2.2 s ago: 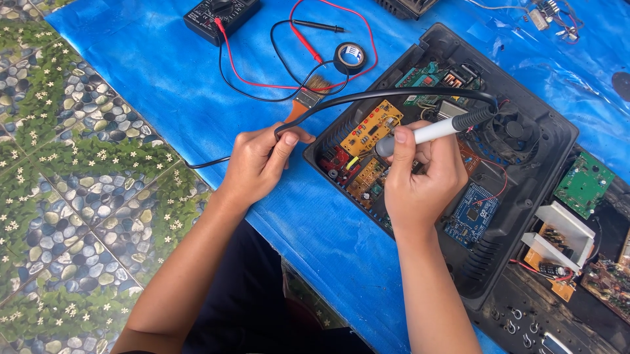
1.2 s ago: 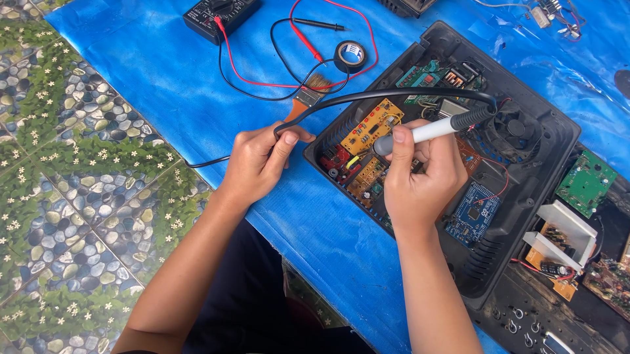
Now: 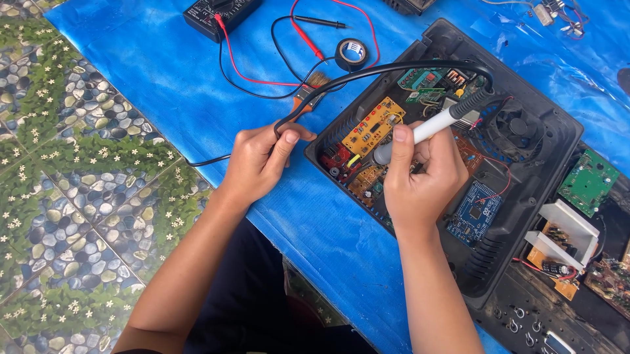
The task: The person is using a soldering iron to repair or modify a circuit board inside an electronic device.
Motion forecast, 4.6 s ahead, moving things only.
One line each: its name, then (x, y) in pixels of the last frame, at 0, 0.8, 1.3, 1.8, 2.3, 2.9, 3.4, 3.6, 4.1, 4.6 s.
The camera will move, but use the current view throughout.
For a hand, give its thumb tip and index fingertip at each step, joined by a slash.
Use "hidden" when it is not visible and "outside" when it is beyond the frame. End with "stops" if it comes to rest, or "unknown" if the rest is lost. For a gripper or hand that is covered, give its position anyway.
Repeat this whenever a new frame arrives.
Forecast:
white and gray soldering iron with black cord: (427, 129) (437, 140) (430, 141) (434, 136) (427, 131) (417, 129) stops
right hand: (404, 122)/(402, 129) (415, 130)/(408, 131) (398, 133)/(395, 135) (409, 125)/(404, 126) (403, 124)/(401, 124) (393, 123)/(391, 118) (394, 123)/(391, 122) stops

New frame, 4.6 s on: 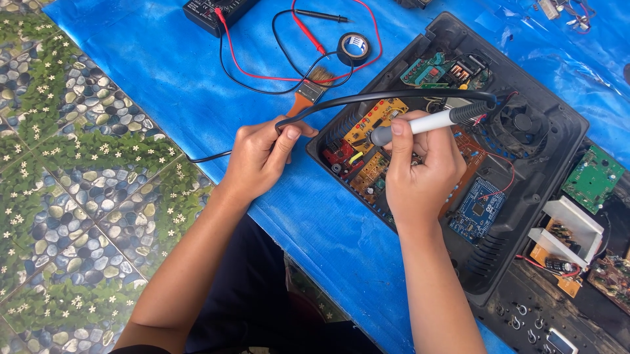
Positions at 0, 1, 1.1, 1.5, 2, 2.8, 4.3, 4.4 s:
white and gray soldering iron with black cord: (425, 124) (426, 124) (427, 123) (426, 123) (427, 123) (429, 122) (443, 139) (444, 138)
right hand: (402, 118)/(397, 116) (403, 117)/(397, 116) (403, 117)/(397, 115) (403, 118)/(397, 116) (404, 118)/(397, 115) (408, 118)/(399, 116) (418, 132)/(409, 132) (418, 133)/(408, 131)

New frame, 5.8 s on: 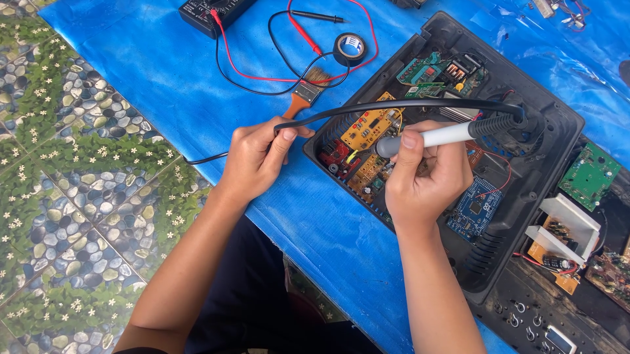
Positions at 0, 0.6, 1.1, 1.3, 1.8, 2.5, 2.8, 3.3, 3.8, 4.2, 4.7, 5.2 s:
white and gray soldering iron with black cord: (439, 136) (441, 135) (439, 138) (439, 137) (439, 138) (439, 139) (438, 138) (438, 138) (438, 138) (439, 138) (428, 144) (413, 135)
right hand: (414, 130)/(405, 131) (415, 128)/(406, 129) (413, 131)/(403, 131) (413, 130)/(404, 130) (414, 131)/(404, 131) (413, 132)/(404, 131) (413, 132)/(403, 131) (414, 131)/(403, 132) (412, 131)/(401, 133) (413, 131)/(402, 132) (401, 137)/(392, 134) (389, 129)/(387, 129)

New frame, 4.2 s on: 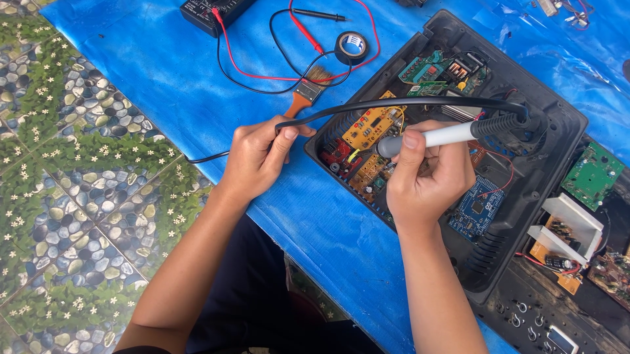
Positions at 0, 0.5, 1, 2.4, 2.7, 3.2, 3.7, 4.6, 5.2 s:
white and gray soldering iron with black cord: (441, 137) (430, 143) (415, 134) (422, 129) (417, 129) (422, 129) (420, 126) (418, 131) (415, 125)
right hand: (415, 129)/(404, 131) (403, 136)/(394, 133) (390, 128)/(389, 127) (395, 122)/(395, 128) (390, 124)/(391, 127) (397, 121)/(396, 124) (393, 119)/(394, 121) (394, 124)/(392, 127) (390, 122)/(389, 124)

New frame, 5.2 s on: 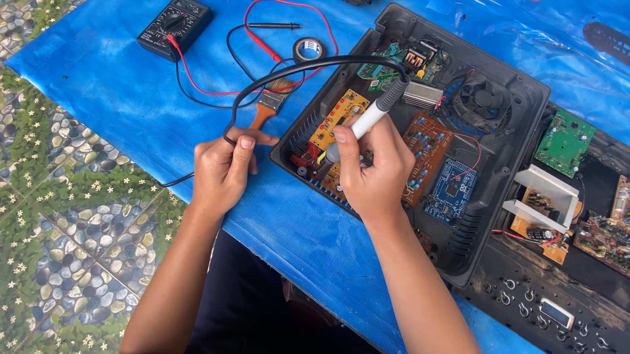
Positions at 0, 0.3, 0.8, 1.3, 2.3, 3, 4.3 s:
right hand: (337, 124)/(340, 126) (340, 122)/(342, 125) (328, 134)/(334, 134) (337, 129)/(341, 126) (338, 125)/(341, 124) stops

